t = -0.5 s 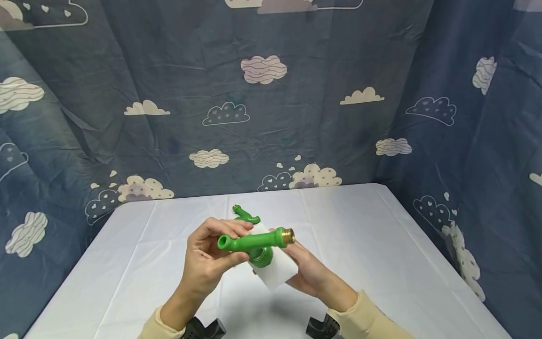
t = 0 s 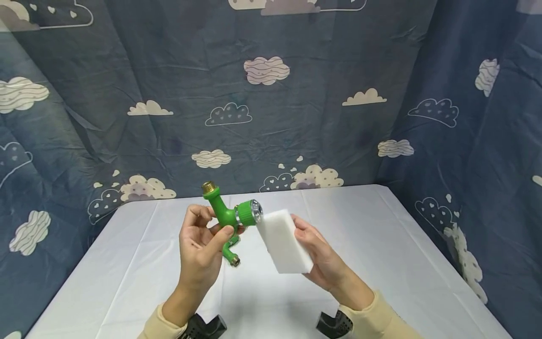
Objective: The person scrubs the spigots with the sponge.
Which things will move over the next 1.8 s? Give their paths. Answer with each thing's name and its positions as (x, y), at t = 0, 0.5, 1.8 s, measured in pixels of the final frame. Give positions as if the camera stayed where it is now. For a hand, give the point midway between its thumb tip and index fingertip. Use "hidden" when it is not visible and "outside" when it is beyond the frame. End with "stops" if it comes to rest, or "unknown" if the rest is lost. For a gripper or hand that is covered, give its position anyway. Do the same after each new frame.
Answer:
green spigot with brass fitting: (229, 214) (243, 226) (255, 236)
white rectangular sponge: (284, 242) (283, 226) (294, 213)
left hand: (234, 223) (257, 226) (261, 237)
right hand: (287, 231) (287, 231) (296, 219)

